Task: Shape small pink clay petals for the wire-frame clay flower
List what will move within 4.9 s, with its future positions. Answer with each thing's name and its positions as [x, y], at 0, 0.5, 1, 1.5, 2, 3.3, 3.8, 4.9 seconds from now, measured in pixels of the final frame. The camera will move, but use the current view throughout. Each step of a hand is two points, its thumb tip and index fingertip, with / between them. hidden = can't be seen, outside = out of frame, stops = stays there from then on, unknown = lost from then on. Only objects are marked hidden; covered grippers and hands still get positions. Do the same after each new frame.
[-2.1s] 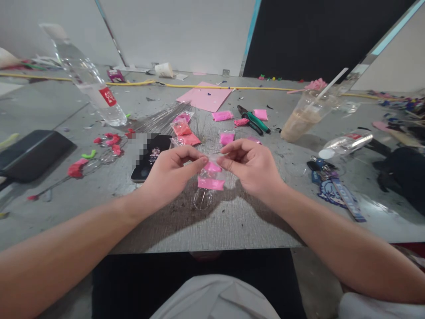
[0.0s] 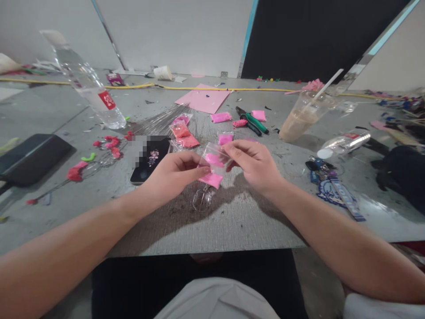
clear plastic bag of pink clay: [213, 168] [207, 174] [206, 166] [207, 161] [202, 163] [201, 165] [200, 169] [203, 176]
left hand: [212, 170]/[209, 169] [210, 166]/[207, 165] [212, 168]/[199, 185] [209, 169]/[198, 172] [211, 168]/[207, 162] [210, 162]/[206, 165] [212, 170]/[203, 165] [212, 178]/[209, 169]
right hand: [222, 147]/[219, 154] [223, 169]/[225, 173] [207, 175]/[213, 183] [217, 162]/[221, 166] [215, 167]/[221, 161] [215, 167]/[215, 166] [210, 169]/[215, 167] [218, 169]/[220, 166]

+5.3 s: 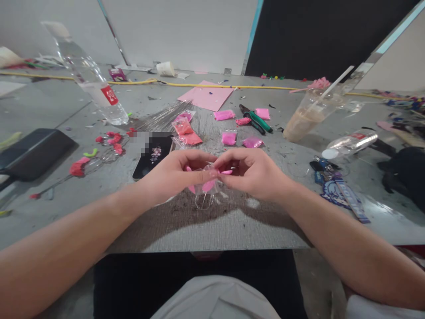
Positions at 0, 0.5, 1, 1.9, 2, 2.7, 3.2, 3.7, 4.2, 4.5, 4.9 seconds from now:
clear plastic bag of pink clay: [205, 180] [205, 179] [205, 174] [203, 175] [203, 175] [202, 178] [203, 181] [204, 180] [204, 181] [203, 180] [192, 169]
small piece of pink clay: [226, 172] [242, 138] [227, 162] [229, 164] [230, 165] hidden hidden hidden hidden hidden [224, 156]
left hand: [220, 175]/[219, 169] [220, 171]/[214, 175] [217, 171]/[217, 160] [215, 165]/[217, 162] [214, 164]/[215, 161] [215, 171]/[214, 158] [216, 175]/[219, 162] [216, 175]/[211, 183] [217, 175]/[214, 180] [216, 174]/[213, 181] [198, 161]/[196, 153]
right hand: [219, 178]/[215, 171] [239, 133]/[237, 137] [223, 158]/[220, 149] [215, 166]/[214, 165] [214, 169]/[215, 168] [214, 175]/[211, 181] [221, 175]/[210, 184] [214, 174]/[211, 177] [213, 173]/[212, 173] [216, 176]/[214, 179] [217, 162]/[224, 157]

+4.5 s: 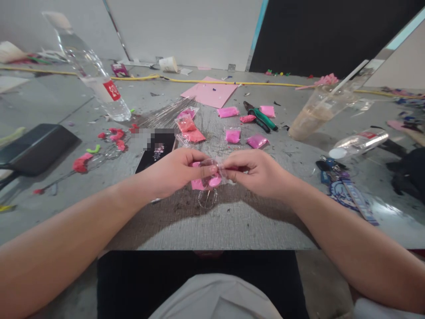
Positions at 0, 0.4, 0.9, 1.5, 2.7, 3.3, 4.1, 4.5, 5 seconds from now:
clear plastic bag of pink clay: [207, 178] [195, 167] hidden hidden [199, 174] [198, 170] [197, 165] [199, 166] [207, 165]
small piece of pink clay: hidden [230, 153] [221, 162] [221, 167] [230, 157] [222, 164] hidden hidden hidden
left hand: [221, 172]/[217, 179] [202, 158]/[199, 150] [223, 164]/[221, 167] [220, 169]/[214, 176] [216, 163]/[214, 161] [218, 164]/[220, 164] [206, 172]/[205, 159] [208, 174]/[202, 164] [219, 180]/[218, 148]
right hand: [221, 174]/[218, 177] [223, 160]/[229, 154] [219, 165]/[222, 162] [225, 168]/[222, 171] [223, 161]/[224, 155] [220, 168]/[212, 157] [223, 159]/[222, 159] [222, 157]/[226, 162] [226, 160]/[223, 161]

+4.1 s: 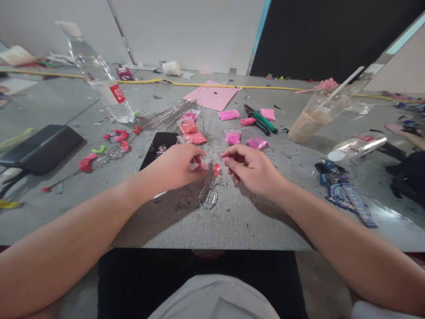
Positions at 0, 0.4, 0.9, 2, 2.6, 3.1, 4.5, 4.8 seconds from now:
clear plastic bag of pink clay: [198, 166] [199, 166] [207, 165] [207, 170] [208, 173] [214, 173] [209, 179] [209, 177]
left hand: [207, 173]/[205, 160] [208, 175]/[203, 165] [219, 181]/[219, 149] [222, 182]/[223, 156] [220, 170]/[218, 157] [216, 159]/[214, 163] [221, 167]/[214, 173] [217, 162]/[206, 170]
right hand: [223, 160]/[222, 161] [223, 158]/[226, 163] [225, 161]/[223, 161] [219, 183]/[221, 184] [221, 167]/[215, 167] [222, 160]/[225, 166] [219, 169]/[225, 175] [219, 166]/[226, 174]

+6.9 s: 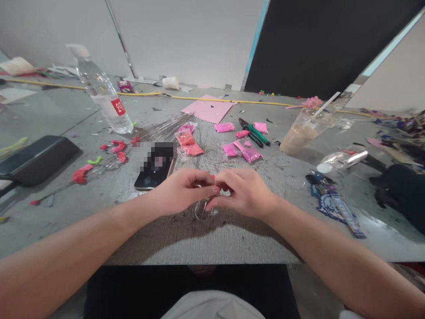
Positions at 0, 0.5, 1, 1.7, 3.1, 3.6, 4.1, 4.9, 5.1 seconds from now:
small piece of pink clay: [217, 187] [215, 182] [216, 175] [234, 159] hidden [230, 161] [217, 180] [210, 179] [203, 176]
wire flower frame with red clay: [203, 208] [203, 208] [203, 208] [210, 192] [212, 176] [213, 193] [209, 195] stops
left hand: [222, 190]/[217, 201] [218, 180]/[219, 189] [217, 176]/[214, 168] [204, 198]/[204, 197] [211, 185]/[211, 179] [211, 190]/[209, 193] [219, 184]/[221, 187] [214, 182]/[212, 186] [206, 179]/[208, 176]
right hand: [206, 202]/[217, 191] [218, 186]/[214, 186] [216, 182]/[215, 179] [231, 162]/[230, 157] [227, 167]/[228, 170] [228, 162]/[227, 158] [220, 182]/[212, 180] [233, 170]/[235, 180] [224, 174]/[224, 177]

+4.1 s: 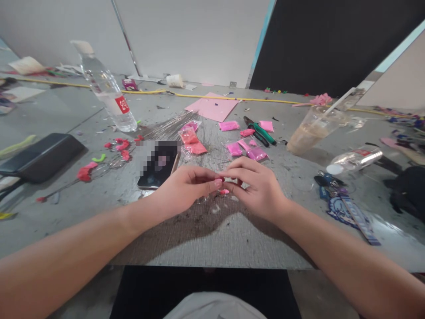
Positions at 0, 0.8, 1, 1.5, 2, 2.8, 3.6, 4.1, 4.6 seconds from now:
small piece of pink clay: [221, 180] [214, 178] [207, 175] [208, 180] [208, 187] [202, 173] [219, 183] [225, 187] [228, 188]
left hand: [224, 184]/[225, 187] [218, 182]/[215, 186] [209, 178]/[212, 175] [210, 182]/[206, 184] [209, 188]/[208, 190] [203, 175]/[203, 176] [220, 185]/[222, 183] [183, 157]/[175, 154] [155, 170]/[143, 160]
right hand: [224, 182]/[216, 180] [238, 170]/[240, 180] [228, 174]/[228, 177] [220, 203]/[222, 207] [218, 220]/[221, 225] [219, 194]/[224, 199] [220, 196]/[217, 188] [224, 191]/[224, 192] [226, 191]/[228, 195]

